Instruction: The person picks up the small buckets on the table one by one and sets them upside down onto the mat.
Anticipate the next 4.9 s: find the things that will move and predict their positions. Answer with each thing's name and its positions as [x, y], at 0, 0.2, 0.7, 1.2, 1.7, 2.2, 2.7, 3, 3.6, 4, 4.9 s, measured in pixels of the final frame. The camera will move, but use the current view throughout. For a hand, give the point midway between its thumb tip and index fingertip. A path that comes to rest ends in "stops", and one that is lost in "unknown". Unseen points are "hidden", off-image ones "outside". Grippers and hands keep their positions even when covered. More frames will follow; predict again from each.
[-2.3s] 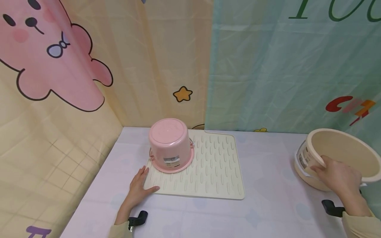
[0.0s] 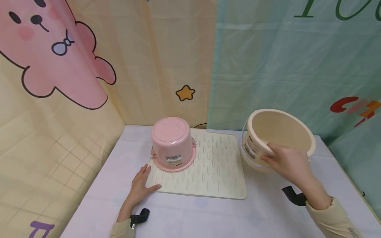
beige plastic bucket: [277, 141] [270, 138] [254, 135] [245, 136] [241, 137] [236, 137] [235, 137] [234, 137] [233, 137] [234, 138] [232, 151]
right hand: [267, 159] [260, 158] [246, 155] [238, 157] [233, 158] [229, 158] [227, 158] [226, 158] [226, 151] [229, 149] [231, 154]

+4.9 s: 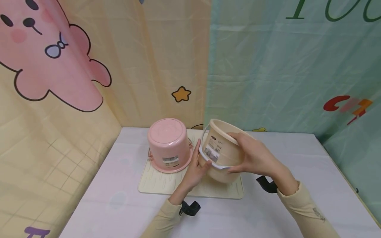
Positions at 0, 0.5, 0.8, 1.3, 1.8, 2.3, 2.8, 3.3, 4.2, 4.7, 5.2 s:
beige plastic bucket: [228, 151] [226, 153] [226, 155] [226, 159] [226, 161] [223, 165] [219, 170] [218, 171] [216, 166] [214, 162] [210, 163]
left hand: [204, 149] [204, 150] [204, 151] [205, 155] [203, 155] [201, 157] [197, 156] [198, 153] [190, 165] [186, 161] [184, 152]
right hand: [226, 154] [228, 153] [230, 151] [232, 153] [237, 147] [238, 145] [237, 146] [236, 146] [238, 146] [235, 150] [226, 161]

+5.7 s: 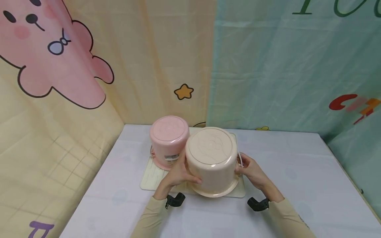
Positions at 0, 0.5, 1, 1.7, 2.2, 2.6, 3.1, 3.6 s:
beige plastic bucket: [213, 161] [220, 161] [222, 159] [221, 151] stops
left hand: [196, 161] [203, 159] [206, 156] [207, 150] stops
right hand: [231, 159] [234, 162] [235, 162] [234, 153] stops

